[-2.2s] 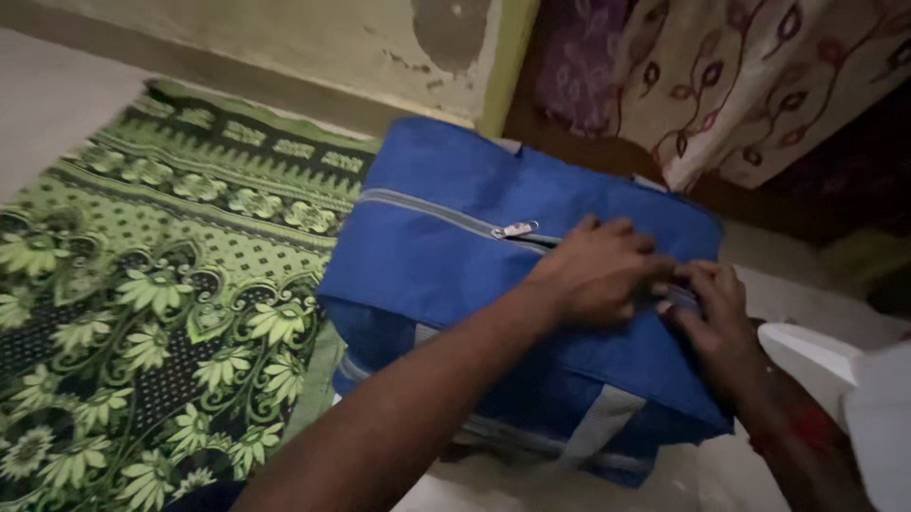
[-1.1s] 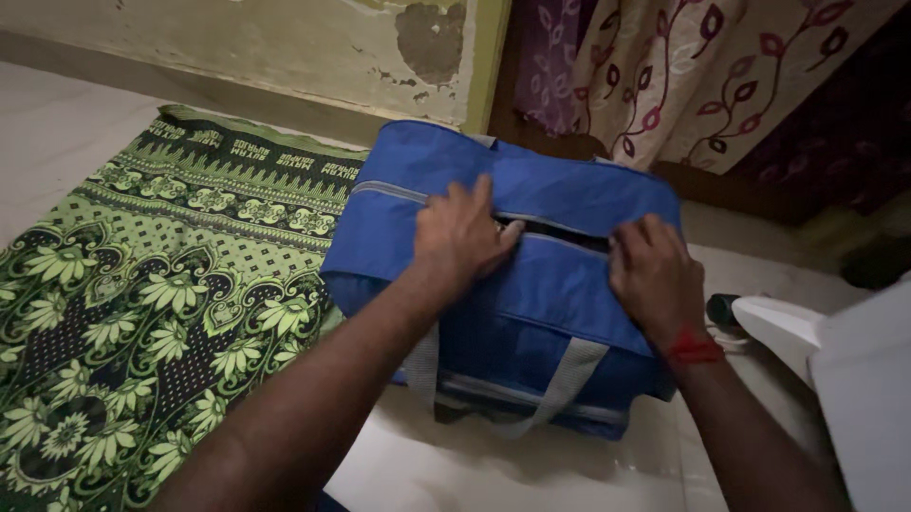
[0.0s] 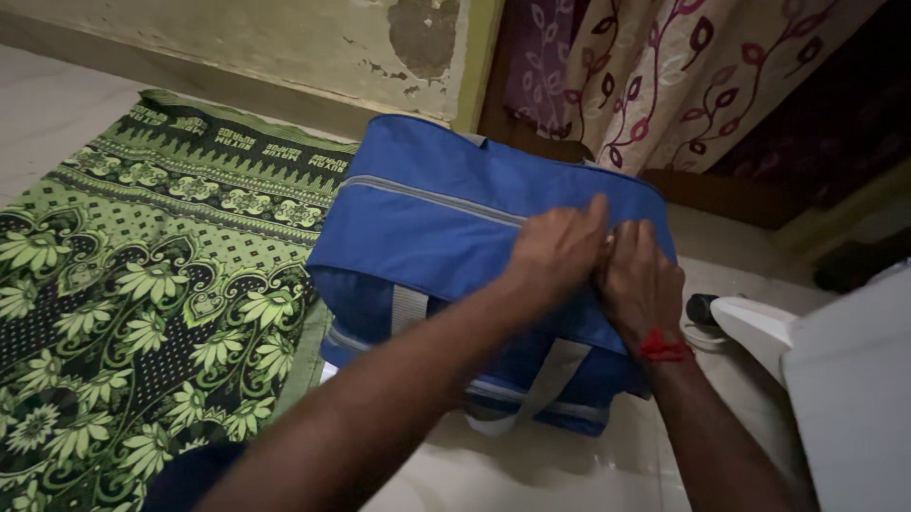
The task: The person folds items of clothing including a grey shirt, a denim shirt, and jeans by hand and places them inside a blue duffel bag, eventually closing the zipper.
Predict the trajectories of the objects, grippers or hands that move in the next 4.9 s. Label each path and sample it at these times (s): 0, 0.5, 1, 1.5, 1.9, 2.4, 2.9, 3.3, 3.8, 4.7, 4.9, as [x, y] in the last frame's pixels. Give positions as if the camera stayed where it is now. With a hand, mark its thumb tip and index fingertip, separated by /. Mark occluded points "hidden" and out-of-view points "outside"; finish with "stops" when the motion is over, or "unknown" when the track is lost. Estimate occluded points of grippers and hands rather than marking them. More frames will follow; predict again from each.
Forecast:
left hand: [591, 229]/[589, 217] [648, 295]/[647, 258] [653, 270]/[654, 254] [649, 286]/[668, 270] [657, 290]/[665, 255] [657, 278]/[653, 250] [648, 282]/[664, 252] [627, 249]/[623, 221] [592, 249]/[573, 234] [701, 282]/[713, 247] [679, 298]/[701, 235]
right hand: [604, 244]/[619, 239] [664, 273]/[683, 241] [665, 270]/[675, 267] [670, 313]/[674, 311] [669, 290]/[671, 293] [658, 291]/[651, 261] [670, 278]/[660, 269] [654, 272]/[654, 266] [644, 274]/[648, 270] [672, 280]/[678, 266] [679, 278]/[671, 271]

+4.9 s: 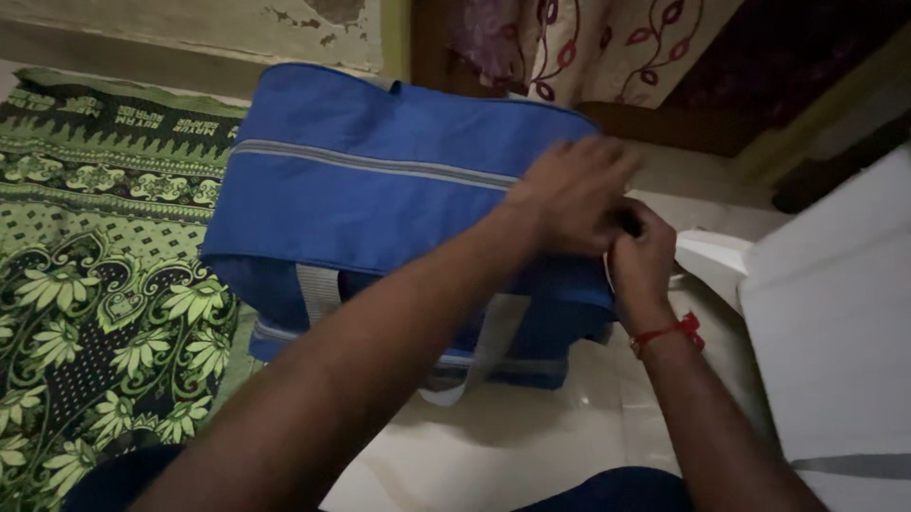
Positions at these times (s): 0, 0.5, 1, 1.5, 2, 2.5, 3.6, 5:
left hand: [611, 238]/[630, 168] [591, 231]/[586, 207] [577, 229]/[576, 208] [575, 219]/[577, 203] [580, 219]/[582, 203] [563, 210]/[553, 174] [308, 112]/[261, 59] [279, 192]/[259, 185]
right hand: [612, 217]/[604, 210] [602, 221]/[606, 220] [614, 242]/[609, 254] [615, 252]/[604, 269] [616, 249]/[610, 264] [620, 249]/[619, 252] [591, 241]/[602, 243] [462, 130]/[476, 142]

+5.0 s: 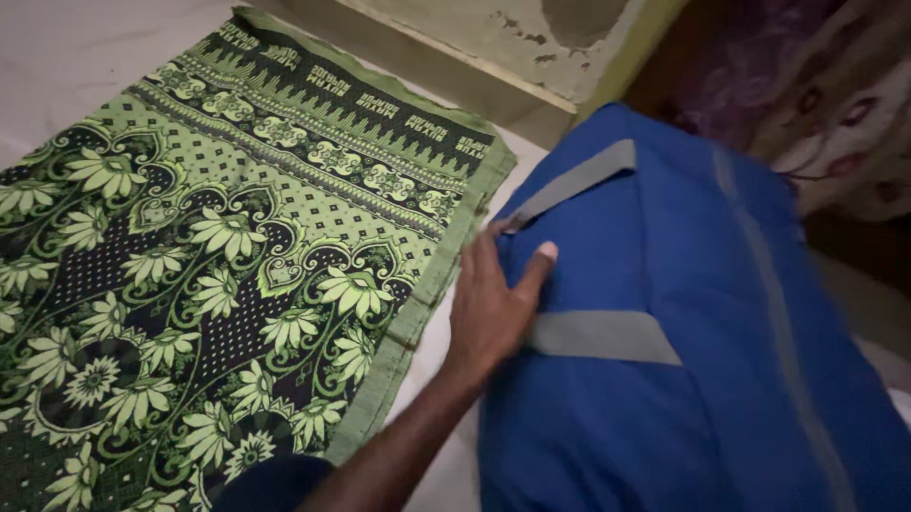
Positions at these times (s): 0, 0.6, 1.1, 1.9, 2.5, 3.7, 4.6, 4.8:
blue duffel bag: [683, 327] [674, 318] [631, 325] [698, 378] [694, 336] [794, 412] [678, 358] [680, 342]
left hand: [551, 255]/[511, 230] [480, 361]/[475, 326] [496, 320]/[503, 291] [466, 229]/[442, 224] [540, 142]/[540, 145] [711, 411]/[661, 348] [631, 251]/[595, 180] [631, 244]/[598, 172]
right hand: [787, 243]/[750, 241] [750, 228]/[723, 231] [767, 243]/[741, 252] [842, 320]/[860, 310] [865, 370]/outside [752, 431]/[796, 339] [828, 364]/[882, 309] [824, 361]/[887, 304]

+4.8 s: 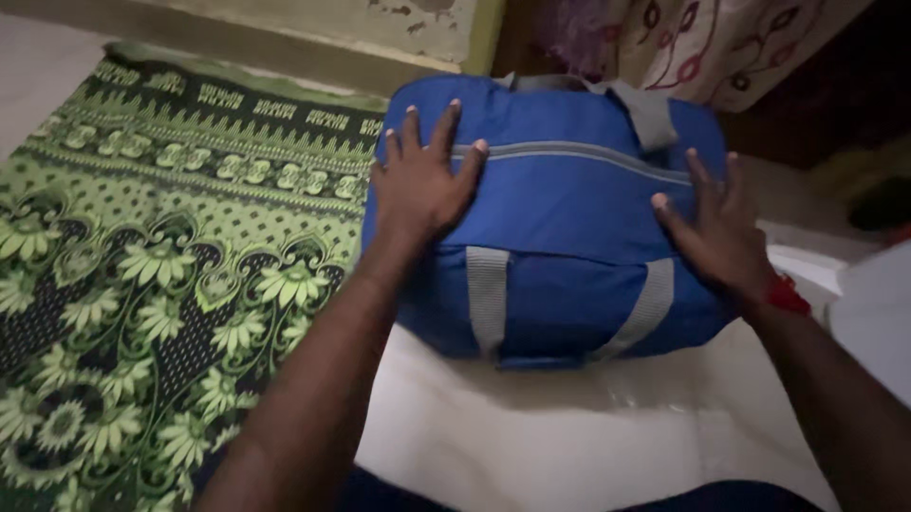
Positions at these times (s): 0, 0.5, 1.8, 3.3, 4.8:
blue duffel bag: [552, 220] [551, 218] [596, 204] [560, 205] [515, 227]
left hand: [484, 147]/[451, 99] [488, 142]/[456, 96] [517, 87]/[476, 62] [606, 86]/[558, 91] [726, 126]/[684, 108]
right hand: [659, 206]/[698, 153] [659, 211]/[696, 159] [550, 315]/[604, 224] [523, 291]/[583, 201] [667, 331]/[697, 200]

